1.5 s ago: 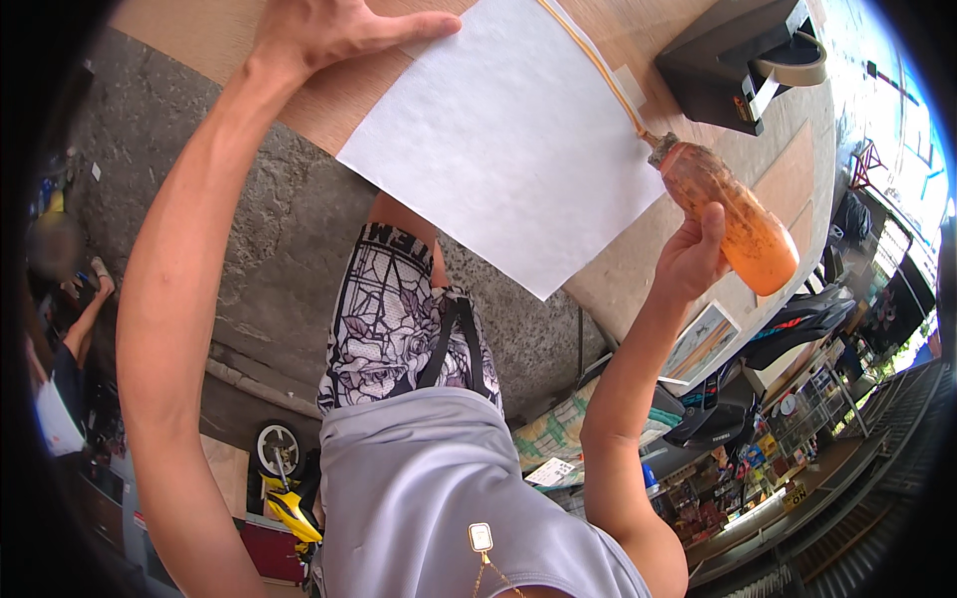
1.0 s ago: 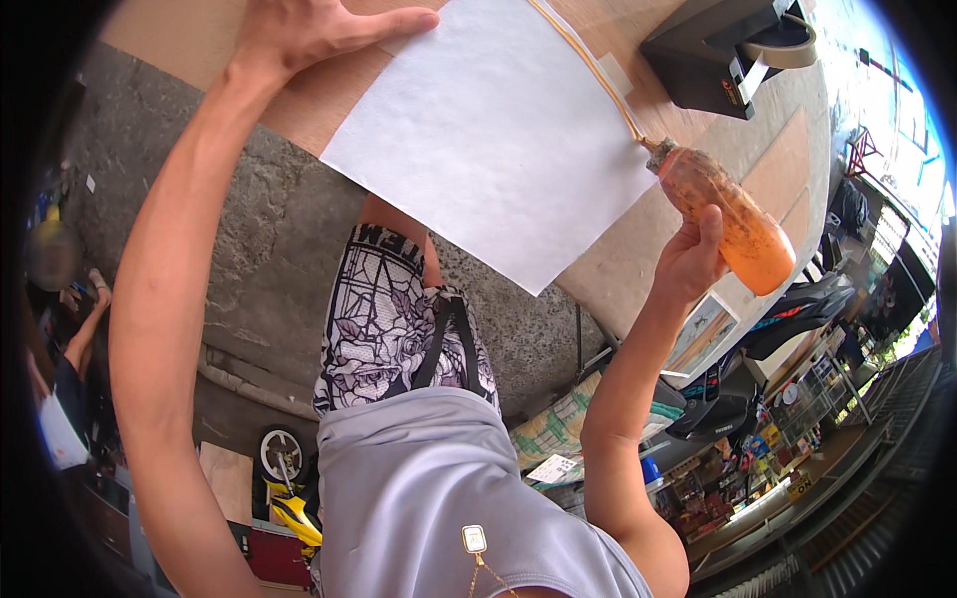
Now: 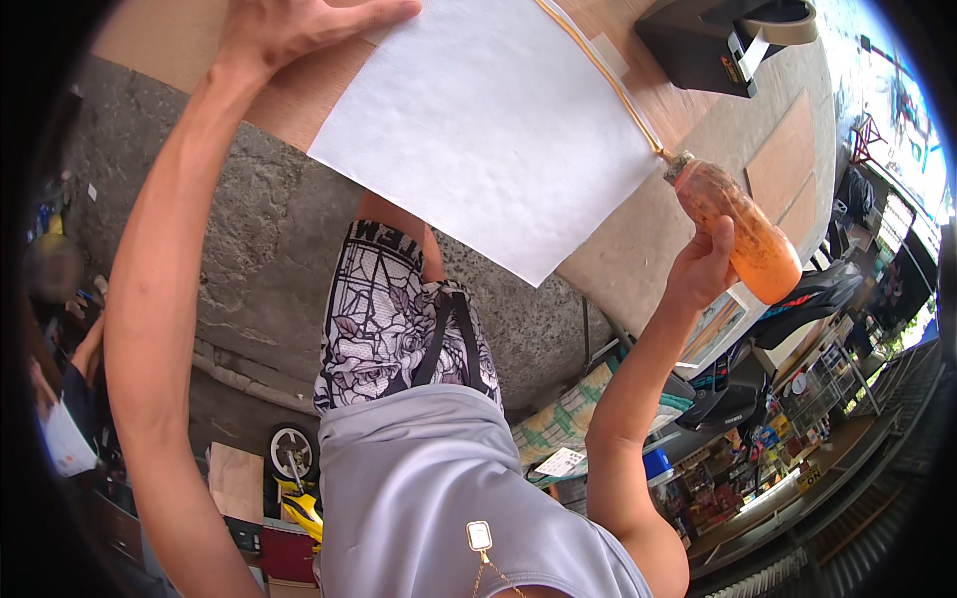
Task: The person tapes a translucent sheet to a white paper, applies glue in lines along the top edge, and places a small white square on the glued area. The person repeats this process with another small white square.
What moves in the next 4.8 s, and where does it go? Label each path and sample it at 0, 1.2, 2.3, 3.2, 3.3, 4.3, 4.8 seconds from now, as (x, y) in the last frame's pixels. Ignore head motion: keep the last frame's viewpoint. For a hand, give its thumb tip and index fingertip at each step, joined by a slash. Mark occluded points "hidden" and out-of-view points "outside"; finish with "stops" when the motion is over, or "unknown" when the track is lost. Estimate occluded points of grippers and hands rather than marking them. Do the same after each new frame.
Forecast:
orange glue squeeze bottle: (736, 227) (665, 270) (650, 35) (650, 29) (652, 30) (693, 115) (714, 163)
right hand: (723, 223)/(752, 213) (626, 255)/(685, 235) (592, 8)/(661, 4) outside (585, 1)/outside (651, 90)/(724, 87) (675, 142)/(739, 137)

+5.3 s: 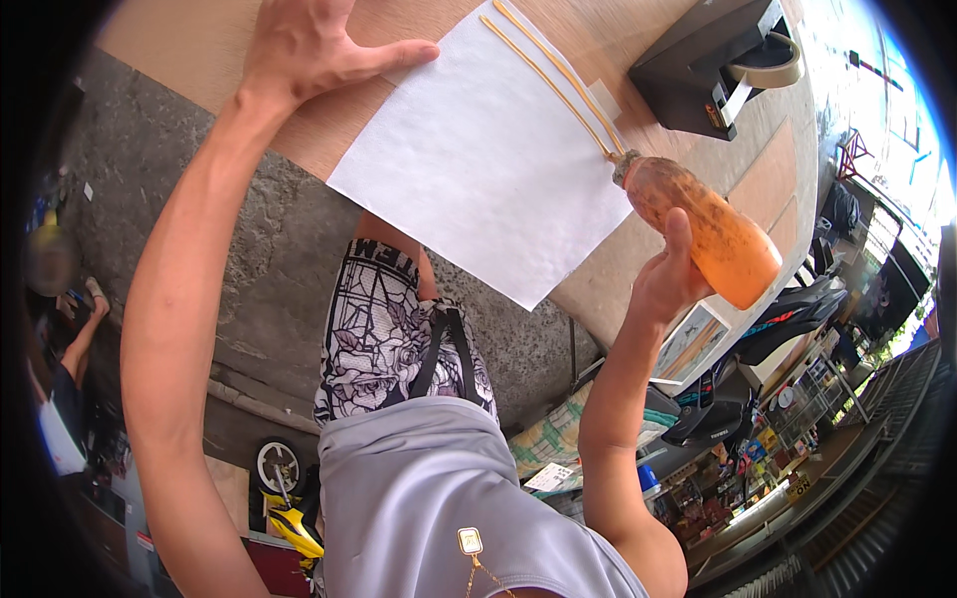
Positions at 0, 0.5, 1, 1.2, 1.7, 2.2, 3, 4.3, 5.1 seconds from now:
orange glue squeeze bottle: (703, 229) (710, 252) (688, 280) (629, 298) (695, 248) (748, 266) (752, 275) stops
small white spreader card: hidden hidden hidden hidden hidden outside outside (455, 12) (611, 121)
left hand: (429, 59)/outside (429, 63)/outside (431, 62)/outside (430, 56)/outside (411, 44)/outside (406, 58)/outside (399, 67)/outside (391, 64)/(366, 27) (547, 54)/(566, 38)
right hand: (671, 213)/(728, 213) (677, 233)/(731, 235) (641, 253)/(700, 247) (594, 283)/(649, 268) (725, 276)/(701, 226) (740, 270)/(707, 197) (707, 274)/(694, 240) (438, 51)/(486, 59) (557, 182)/(573, 116)

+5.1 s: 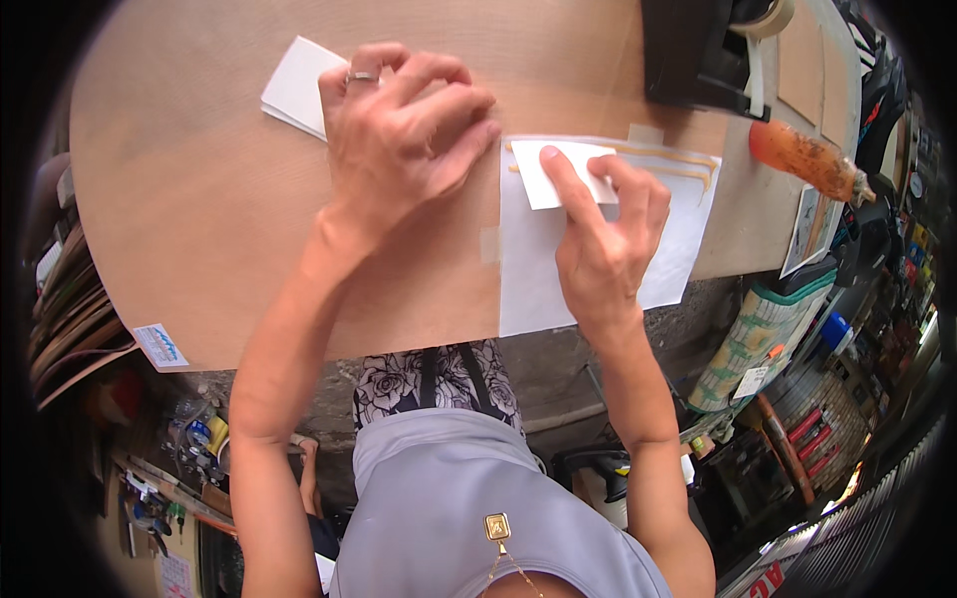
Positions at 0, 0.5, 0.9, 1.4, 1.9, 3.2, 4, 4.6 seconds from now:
small white spreader card: (565, 173) (558, 165) (541, 164) (535, 164) hidden hidden (524, 267) (522, 307)
left hand: (483, 124)/(480, 104) (486, 107)/(474, 96) (483, 112)/(469, 96) (480, 111)/(465, 98) (488, 107)/(468, 94) (476, 97)/(453, 77) (473, 88)/(448, 69) (460, 74)/(438, 57)
right hand: (577, 204)/(544, 157) (575, 191)/(538, 146) (565, 187)/(524, 145) (561, 191)/(519, 147) unknown

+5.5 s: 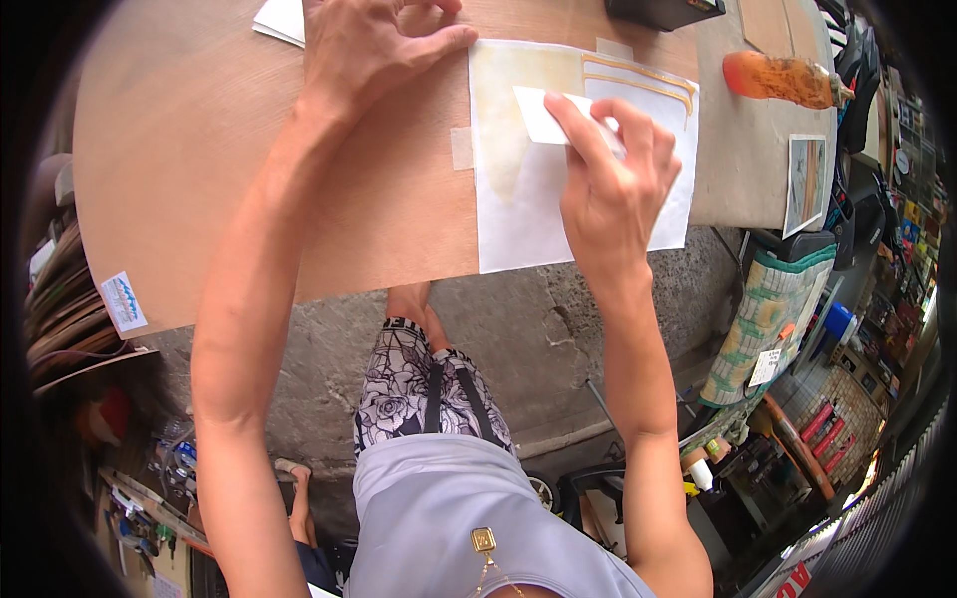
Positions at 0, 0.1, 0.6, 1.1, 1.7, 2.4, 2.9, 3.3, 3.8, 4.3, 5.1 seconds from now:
small white spreader card: (568, 120) (545, 90) (528, 98) (560, 239) (606, 85) (601, 160) (597, 259) (654, 120) (640, 104) (633, 154) (668, 119)
left hand: (463, 32)/(443, 17) (461, 33)/(442, 18) (464, 38)/(442, 25) (463, 46)/(443, 20) (458, 49)/(440, 25) (461, 45)/(444, 23) (452, 44)/(435, 22) (455, 47)/(438, 27) (452, 56)/(434, 35) (456, 55)/(437, 36) (449, 52)/(432, 31)
right hand: (579, 155)/(549, 108) (560, 123)/(528, 81) (545, 125)/(511, 87) (572, 253)/(540, 217) (612, 109)/(593, 72) (611, 186)/(590, 147) (610, 275)/(589, 243) (656, 142)/(648, 107) (653, 122)/(646, 94) (642, 175)/(639, 146) (678, 144)/(681, 115)

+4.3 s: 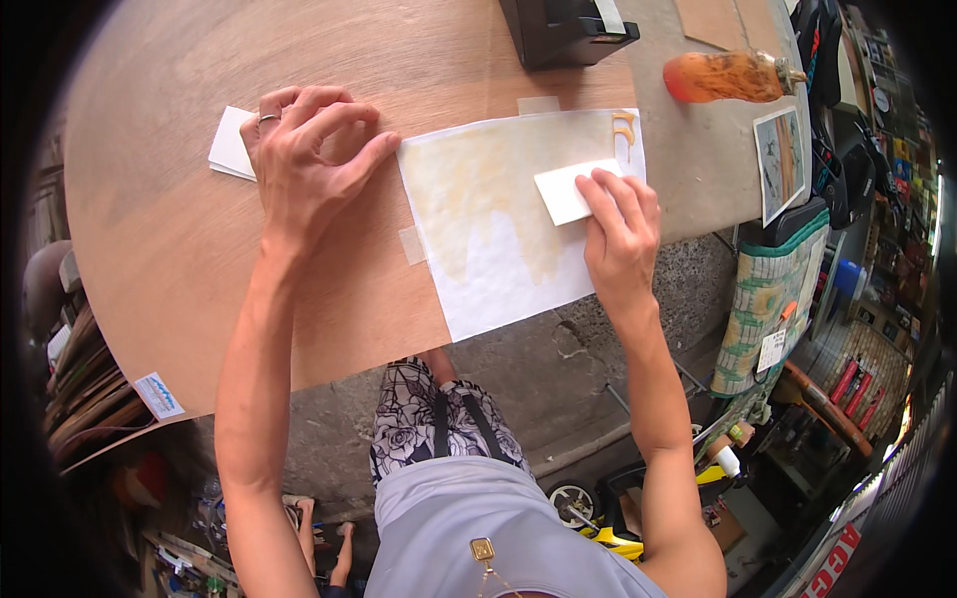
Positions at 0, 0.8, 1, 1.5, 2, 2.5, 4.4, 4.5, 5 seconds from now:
small white spreader card: (580, 190) (609, 147) (601, 137) (600, 141) (604, 232) (606, 214) (556, 244) (560, 262) (612, 271)
left hand: (388, 140)/(367, 127) (382, 137)/(361, 122) (376, 143)/(358, 121) (379, 145)/(359, 128) (379, 142)/(356, 124) (375, 138)/(354, 117) (374, 130)/(356, 106) (374, 131)/(355, 106) (373, 122)/(355, 103)
right hand: (593, 207)/(583, 181) (625, 168)/(620, 141) (621, 154)/(617, 128) (619, 159)/(614, 135) (622, 247)/(619, 226) (629, 237)/(625, 212) (584, 271)/(566, 246) (583, 281)/(566, 258) (625, 286)/(615, 268)

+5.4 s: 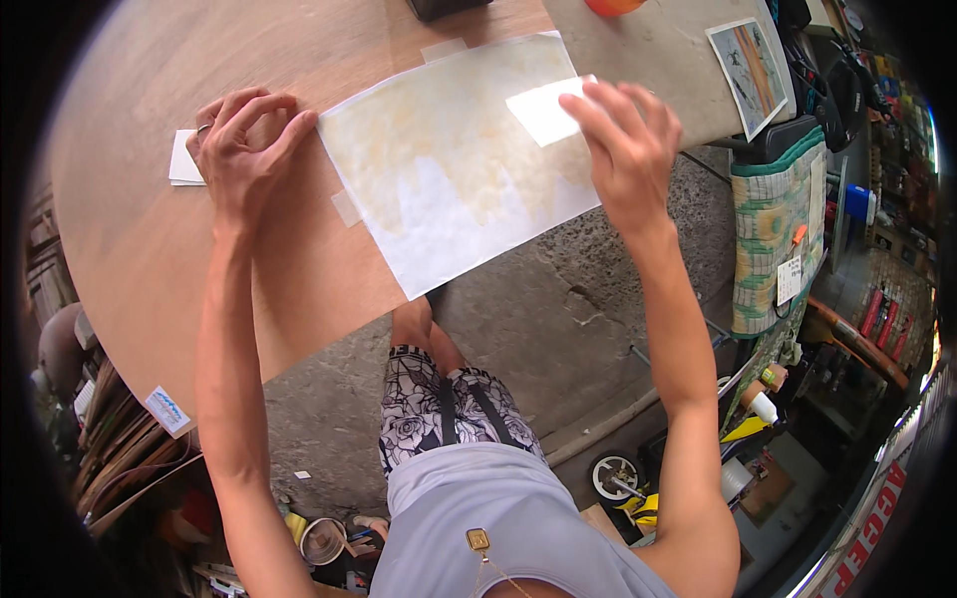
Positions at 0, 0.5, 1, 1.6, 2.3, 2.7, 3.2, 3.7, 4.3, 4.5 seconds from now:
small white spreader card: (555, 111) (530, 73) (524, 59) (535, 205) (452, 174) (410, 99) (465, 263) (516, 214) (529, 233) (558, 149)
right hand: (585, 124)/(564, 104) (557, 87)/(538, 70) (553, 70)/(531, 52) (570, 214)/(540, 193) (500, 188)/(458, 163) (455, 112)/(405, 94) (499, 270)/(462, 253) (539, 228)/(511, 209) (558, 241)/(536, 219) (582, 177)/(568, 149)

